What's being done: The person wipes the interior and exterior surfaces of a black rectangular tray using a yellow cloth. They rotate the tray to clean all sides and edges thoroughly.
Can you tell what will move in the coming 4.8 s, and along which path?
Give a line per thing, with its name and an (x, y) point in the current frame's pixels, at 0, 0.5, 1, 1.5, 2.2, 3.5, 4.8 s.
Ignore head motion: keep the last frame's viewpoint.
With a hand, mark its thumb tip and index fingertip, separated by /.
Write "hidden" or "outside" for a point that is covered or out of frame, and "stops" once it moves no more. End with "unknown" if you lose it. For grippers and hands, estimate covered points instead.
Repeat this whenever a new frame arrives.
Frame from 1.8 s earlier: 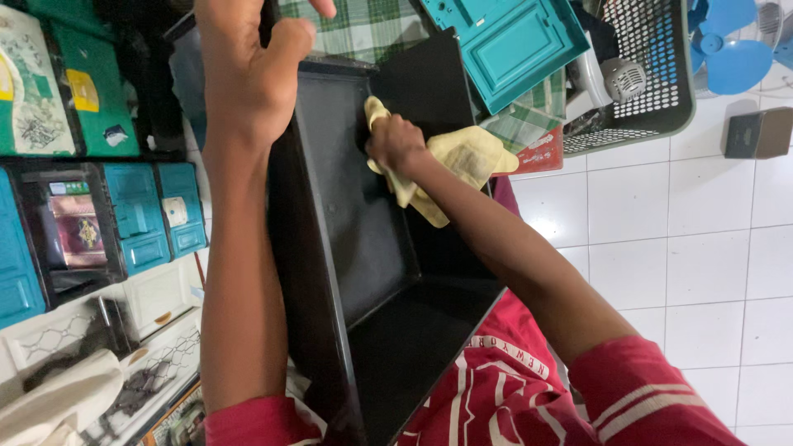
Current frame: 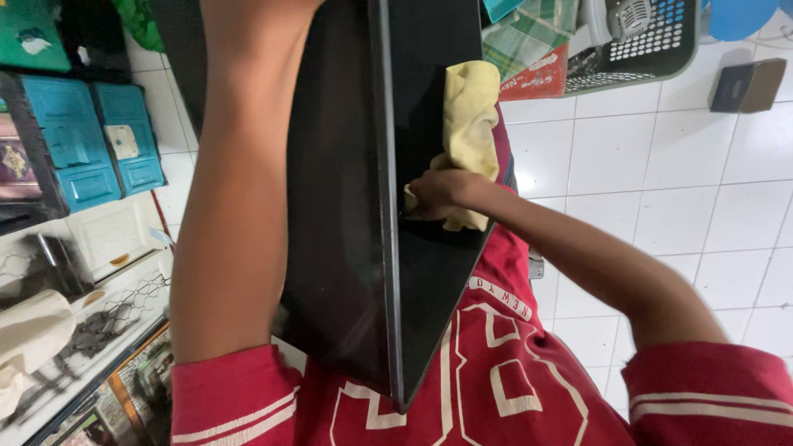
black rectangular tray: hidden hidden (351, 139) (327, 66) (332, 91) (356, 87) (369, 83)
yellow cloth: (467, 136) (469, 135) (501, 46) (434, 83) (449, 107) (360, 46) (445, 95)
right hand: (412, 221)/(422, 212) (413, 217)/(420, 212) (448, 95)/(452, 86) (385, 155)/(390, 152) (385, 138)/(393, 131) outside/(309, 22) (473, 60)/(409, 70)

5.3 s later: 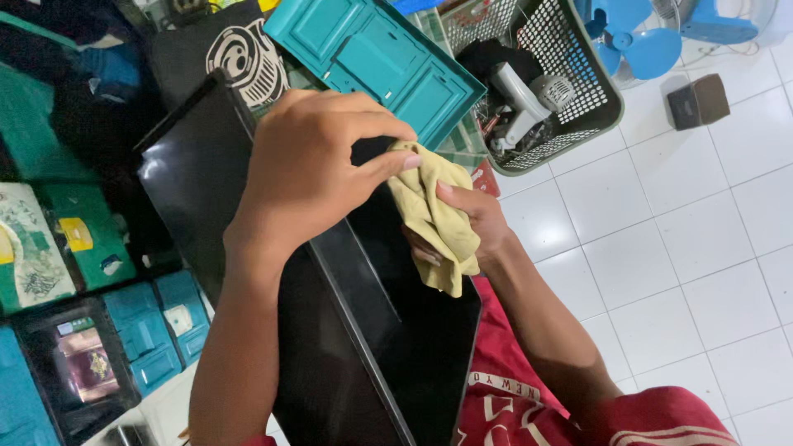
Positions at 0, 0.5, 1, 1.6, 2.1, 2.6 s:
black rectangular tray: (341, 279) (359, 261) (390, 247) (336, 258) (303, 261) (308, 235)
yellow cloth: (434, 221) (463, 212) (466, 220) (440, 221) (418, 161) (413, 164)
left hand: (415, 158)/(403, 136) (444, 68)/(424, 93) (490, 87)/(501, 31) (195, 30)/(208, 28) (265, 44)/(272, 99) (247, 43)/(231, 97)
right hand: (442, 183)/(405, 192) (479, 179)/(431, 185) (481, 192)/(438, 204) (411, 217)/(422, 216) (339, 166)/(342, 163) (349, 198)/(350, 193)

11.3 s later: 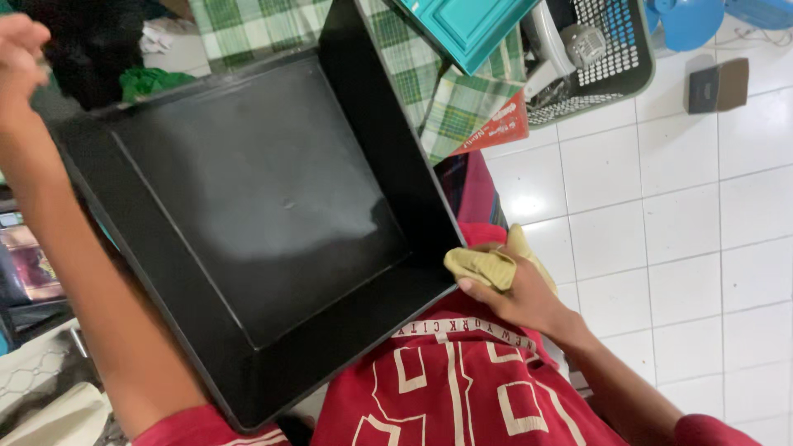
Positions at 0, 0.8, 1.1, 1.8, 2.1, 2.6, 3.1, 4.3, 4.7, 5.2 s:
black rectangular tray: (273, 211) (270, 193) (313, 168) (326, 145) (324, 142) (362, 145) (388, 177) (343, 201) (334, 195) (336, 194)
yellow cloth: (489, 263) (471, 198) (527, 183) (494, 15) outside (223, 87) (254, 86) (177, 131) (204, 158) (216, 143)
left hand: (66, 51)/outside (116, 187)/(54, 140) (141, 185)/(79, 131) (243, 240)/(184, 239) (271, 288)/(229, 290) (149, 66)/(74, 3) (186, 61)/(165, 26) (160, 115)/(110, 76) (157, 125)/(111, 86) (157, 127)/(119, 92)
right hand: (463, 283)/(460, 260) (447, 188)/(445, 192) (496, 169)/(499, 152) outside outside (173, 56)/(167, 41) (227, 69)/(186, 35) (201, 117)/(169, 108) (249, 151)/(192, 123) (234, 124)/(204, 110)

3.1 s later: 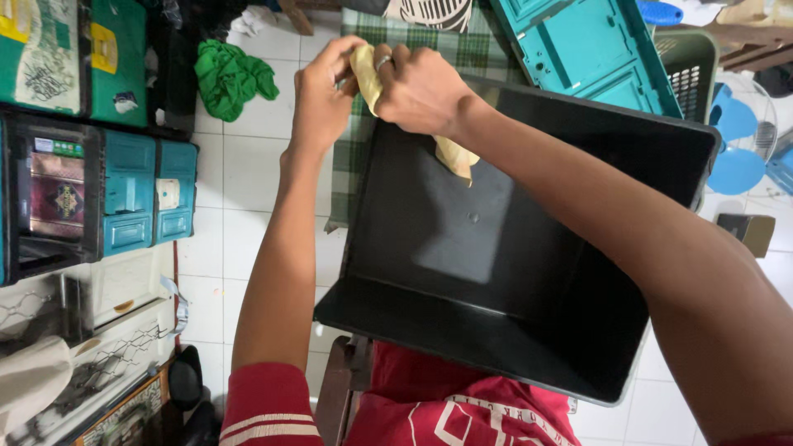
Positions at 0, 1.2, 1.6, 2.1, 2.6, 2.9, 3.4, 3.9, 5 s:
black rectangular tray: (508, 235) (496, 253) (498, 247) (502, 247) (509, 253) (501, 255) (500, 248) (485, 248) (501, 252)
yellow cloth: (415, 118) (392, 150) (387, 177) (418, 170) (411, 221) (403, 198) (419, 187) (446, 193) (402, 190)
left hand: (361, 76)/(364, 44) (348, 123)/(334, 79) (346, 132)/(337, 90) (350, 134)/(343, 98) (350, 144)/(344, 102) (363, 179)/(357, 150) (386, 187)/(387, 181) (343, 152)/(349, 144) (362, 158)/(313, 103)
right hand: (397, 96)/(380, 58) (424, 147)/(396, 129) (435, 185)/(395, 144) (449, 162)/(424, 140) (445, 225)/(416, 213) (428, 183)/(420, 177) (434, 139)/(429, 139) (431, 142)/(433, 142) (381, 143)/(400, 151)

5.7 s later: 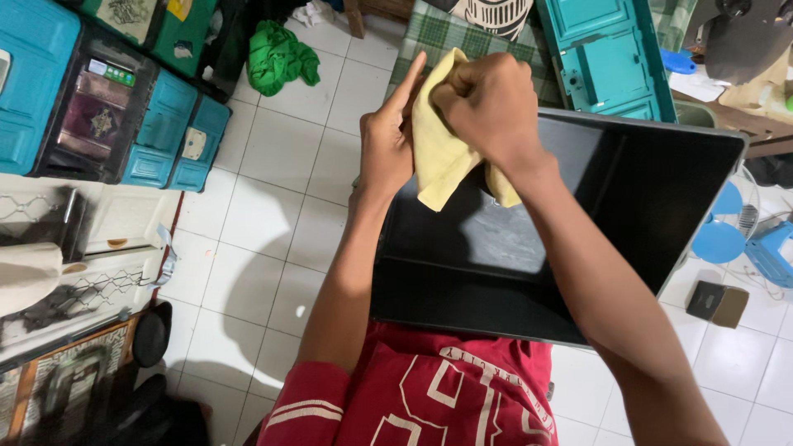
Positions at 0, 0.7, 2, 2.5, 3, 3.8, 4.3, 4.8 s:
black rectangular tray: (539, 223) (552, 229) (538, 215) (516, 225) (517, 224) (523, 219) (578, 246) (548, 247)
yellow cloth: (446, 139) (501, 217) (487, 108) (464, 150) (498, 149) (512, 145) (458, 170) (634, 202)
left hand: (433, 114)/(416, 53) (429, 104)/(412, 49) (402, 86)/(397, 60) (417, 95)/(419, 78) (421, 94)/(416, 76) (414, 100)/(411, 83) (440, 136)/(453, 111) (444, 148)/(453, 132)
right hand: (448, 90)/(455, 105) (510, 227)/(505, 211) (403, 82)/(406, 62) (436, 94)/(447, 86) (494, 106)/(511, 100) (529, 116)/(538, 105) (456, 166)/(464, 152) (694, 143)/(700, 131)

